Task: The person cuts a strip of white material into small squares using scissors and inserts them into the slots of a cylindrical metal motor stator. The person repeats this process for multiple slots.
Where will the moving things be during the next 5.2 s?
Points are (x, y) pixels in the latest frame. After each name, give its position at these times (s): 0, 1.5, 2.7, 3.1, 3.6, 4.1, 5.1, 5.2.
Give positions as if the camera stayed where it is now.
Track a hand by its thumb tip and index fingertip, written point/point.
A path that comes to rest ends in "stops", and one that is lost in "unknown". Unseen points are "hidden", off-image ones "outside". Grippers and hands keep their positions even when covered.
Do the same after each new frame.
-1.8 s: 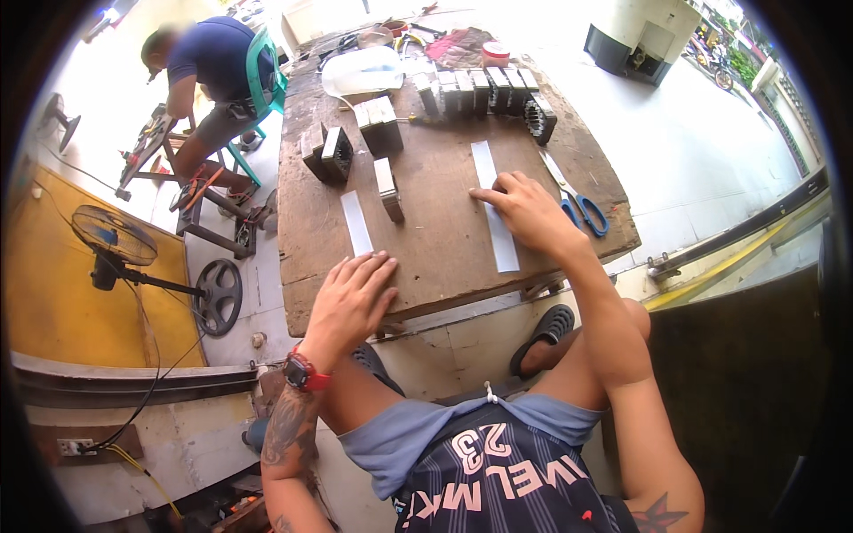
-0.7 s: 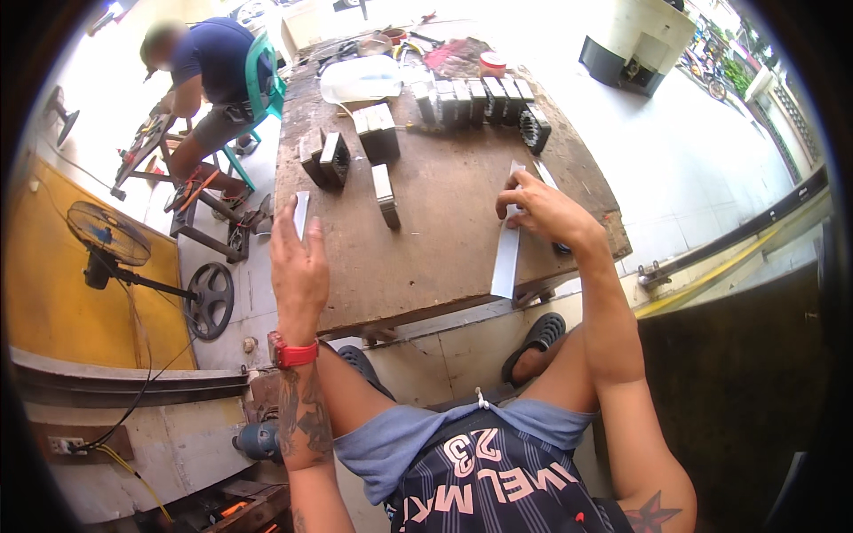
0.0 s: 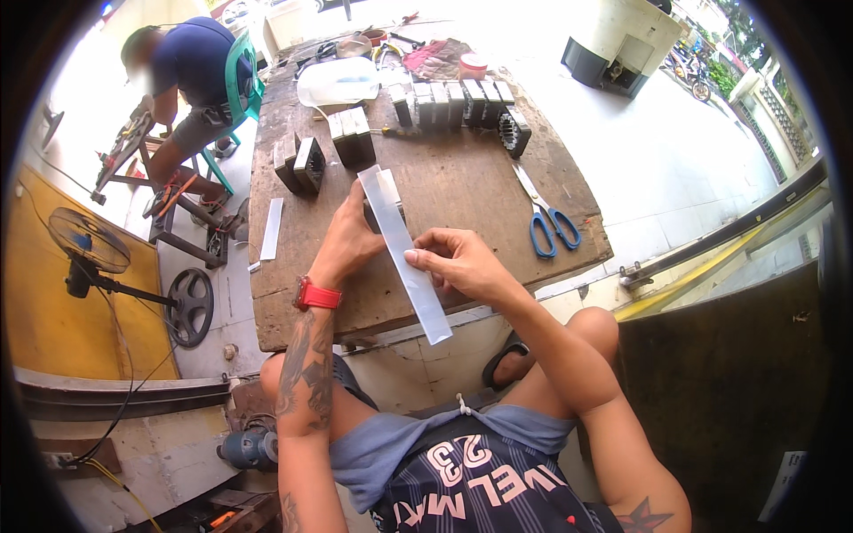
long translucent white plastic strip: (405, 256) (395, 174) (349, 199) (337, 205) (343, 202) (339, 203) (348, 207) (350, 207)
blue-handled scissors: (542, 213) (541, 213) (457, 262) (426, 334) stops
left hand: (404, 231)/(372, 170) (411, 248)/(398, 249) (383, 266)/(366, 235) (381, 274)/(360, 236) (385, 279)/(367, 239) (382, 279)/(366, 240) (389, 285)/(373, 246) unknown
right hand: (408, 254)/(408, 256) (540, 212)/(554, 204) (453, 279)/(455, 238) (422, 356)/(433, 330) stops

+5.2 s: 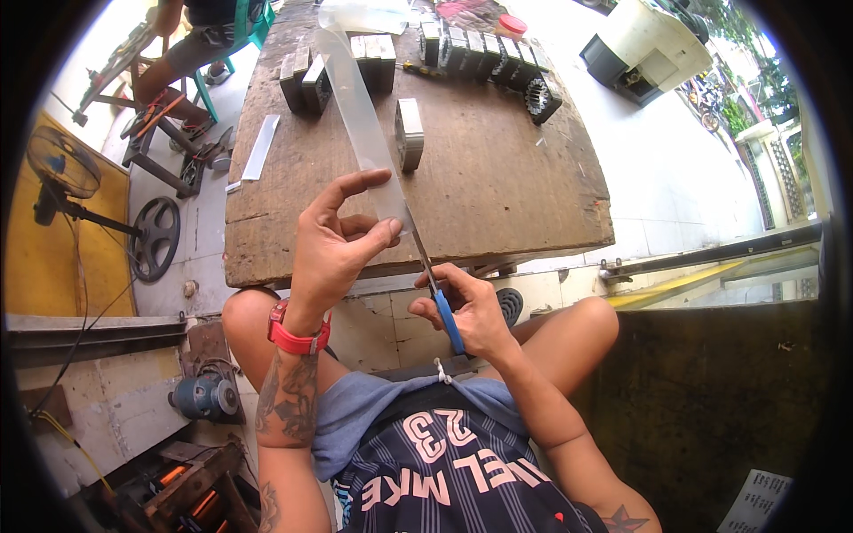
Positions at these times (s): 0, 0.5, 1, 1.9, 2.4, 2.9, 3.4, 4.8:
long translucent white plastic strip: (363, 129) (368, 131) (388, 141) (381, 174) (378, 193) (394, 201) (383, 210) (414, 252)
right hand: (407, 308)/(421, 287) (405, 303)/(419, 283) (409, 293)/(422, 273) (399, 307)/(414, 288) (407, 304)/(416, 282) (423, 305)/(422, 276) (413, 305)/(414, 278) (420, 293)/(422, 267)

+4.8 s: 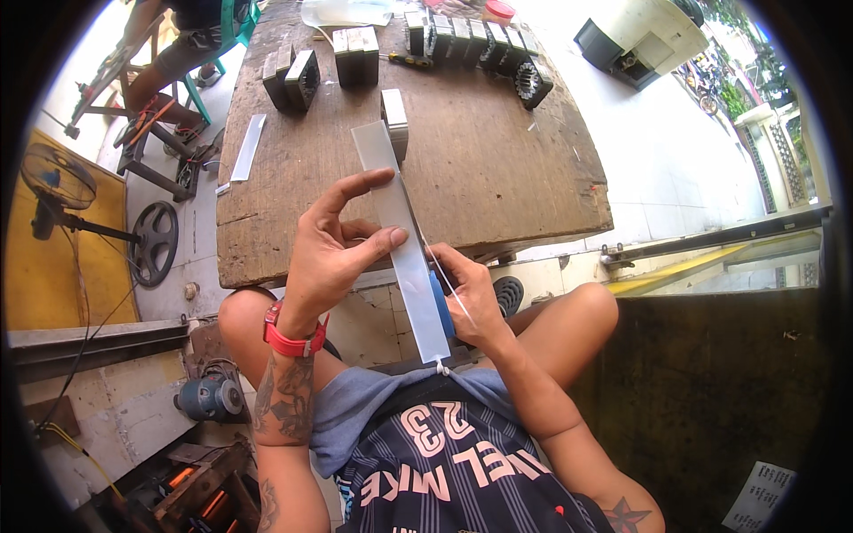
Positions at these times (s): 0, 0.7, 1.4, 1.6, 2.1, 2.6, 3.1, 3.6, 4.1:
long translucent white plastic strip: (404, 245) (402, 267) (417, 299) (414, 272) (415, 220) (402, 179) (404, 123) (439, 227) (427, 226)
blue-handled scissors: (432, 273) (426, 274) (433, 267) (474, 242) (553, 151) (561, 163) stops
left hand: (400, 234)/(384, 175) (383, 219)/(368, 164) (406, 249)/(399, 196) (399, 225)/(369, 187) (410, 166)/(371, 152) (345, 139)/(338, 146) (309, 164)/(290, 155) (360, 272)/(363, 244) (333, 263)/(349, 239)
right hand: (413, 286)/(415, 259) (399, 298)/(407, 266) (411, 280)/(416, 258) (441, 259)/(459, 233) (536, 158)/(548, 141) (405, 186)/(423, 159) (429, 157)/(435, 135) (413, 259)/(408, 238) (395, 254)/(374, 239)

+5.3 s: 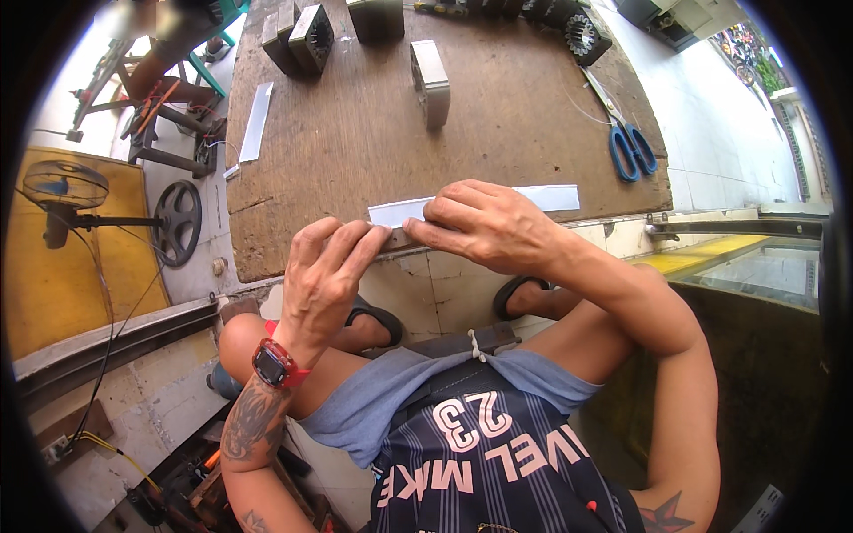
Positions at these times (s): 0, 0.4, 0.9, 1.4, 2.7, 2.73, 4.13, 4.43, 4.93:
long translucent white plastic strip: (475, 204) (475, 204) (463, 202) (462, 203) (454, 208) (454, 207) (470, 200) (462, 200) (482, 182)
left hand: (357, 267)/(378, 228) (371, 270)/(370, 231) (386, 269)/(397, 226) (396, 264)/(400, 218) (432, 256)/(451, 210) (436, 257)/(454, 210) (482, 244)/(523, 207) (480, 234)/(515, 201) (415, 254)/(432, 212)
right hand: (446, 240)/(410, 224) (435, 236)/(410, 217) (454, 232)/(427, 214) (461, 231)/(431, 214) (507, 230)/(492, 216) (510, 230)/(496, 216) (561, 220)/(547, 207) (566, 218)/(547, 204) (604, 132)/(616, 109)

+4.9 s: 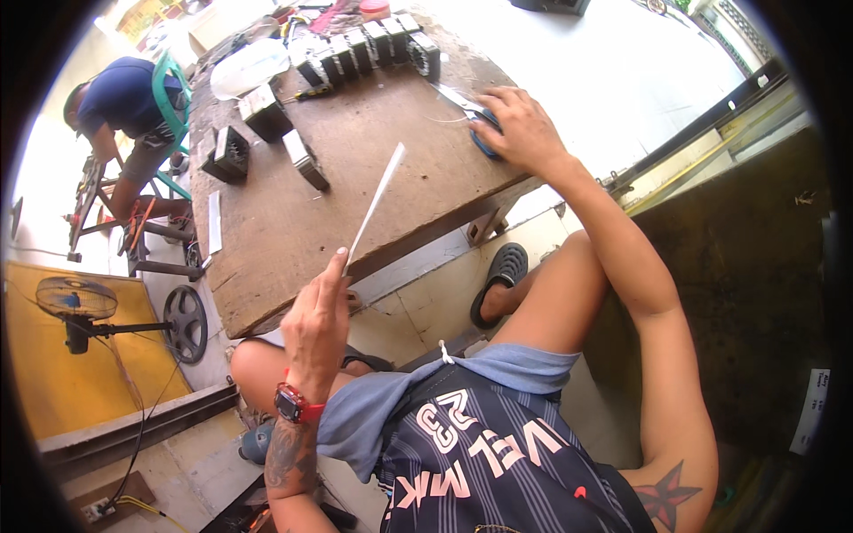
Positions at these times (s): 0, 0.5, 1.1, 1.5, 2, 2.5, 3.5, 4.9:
long translucent white plastic strip: (371, 213) (337, 209) (331, 111) (387, 132) (336, 194) (318, 287) (335, 162) (352, 246)
blue-handled scissors: (477, 117) (506, 111) (394, 131) (360, 218) (390, 195) (403, 230) (387, 221) (486, 100)
left hand: (343, 285)/(336, 249) (363, 246)/(328, 234) (301, 179)/(305, 178) (320, 206)/(329, 206) (290, 251)/(296, 258) (263, 295)/(250, 273) (325, 277)/(337, 279) (339, 337)/(359, 346)
right hand: (472, 126)/(478, 101) (498, 106)/(497, 95) (380, 121)/(358, 93) (343, 207)/(322, 195) (362, 169)/(356, 174) (370, 290)/(335, 257) (353, 195)/(335, 187) (421, 94)/(409, 75)

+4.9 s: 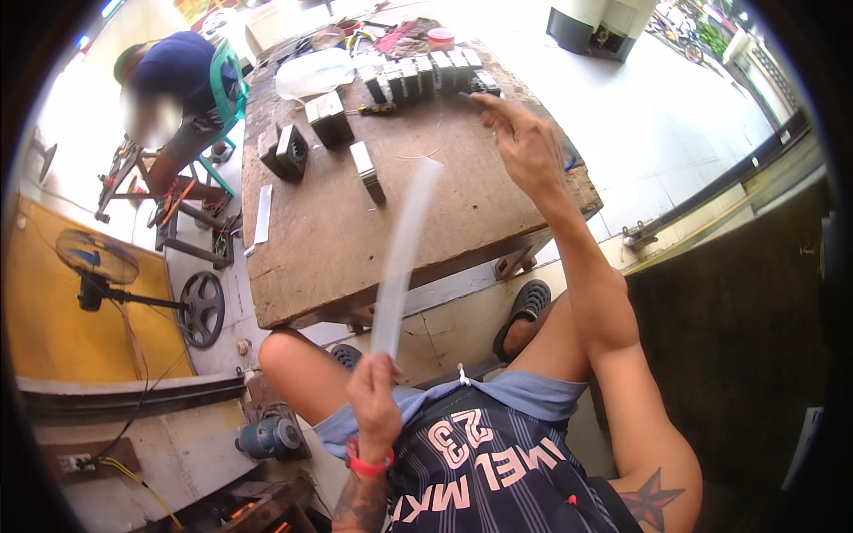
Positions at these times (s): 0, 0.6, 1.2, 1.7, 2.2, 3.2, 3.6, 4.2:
long translucent white plastic strip: (400, 260) (388, 240) (365, 298) (399, 250) (387, 246) (369, 201) (341, 277) (379, 272)
blue-handled scissors: (540, 144) (441, 210) (454, 266) (459, 206) (506, 176) (502, 181) (485, 165) (444, 182)
left hand: (375, 342)/(392, 355) (381, 288)/(390, 307) (326, 308)/(304, 301) (395, 277)/(405, 282) (395, 285)/(405, 285) (387, 237)/(396, 244) (374, 240)/(366, 232) (372, 209)/(365, 218)
right hand: (482, 130)/(472, 110) (404, 223)/(372, 207) (411, 302)/(387, 278) (421, 215)/(392, 203) (467, 165)/(457, 153) (527, 199)/(520, 175) (485, 187)/(481, 156) (432, 205)/(431, 185)

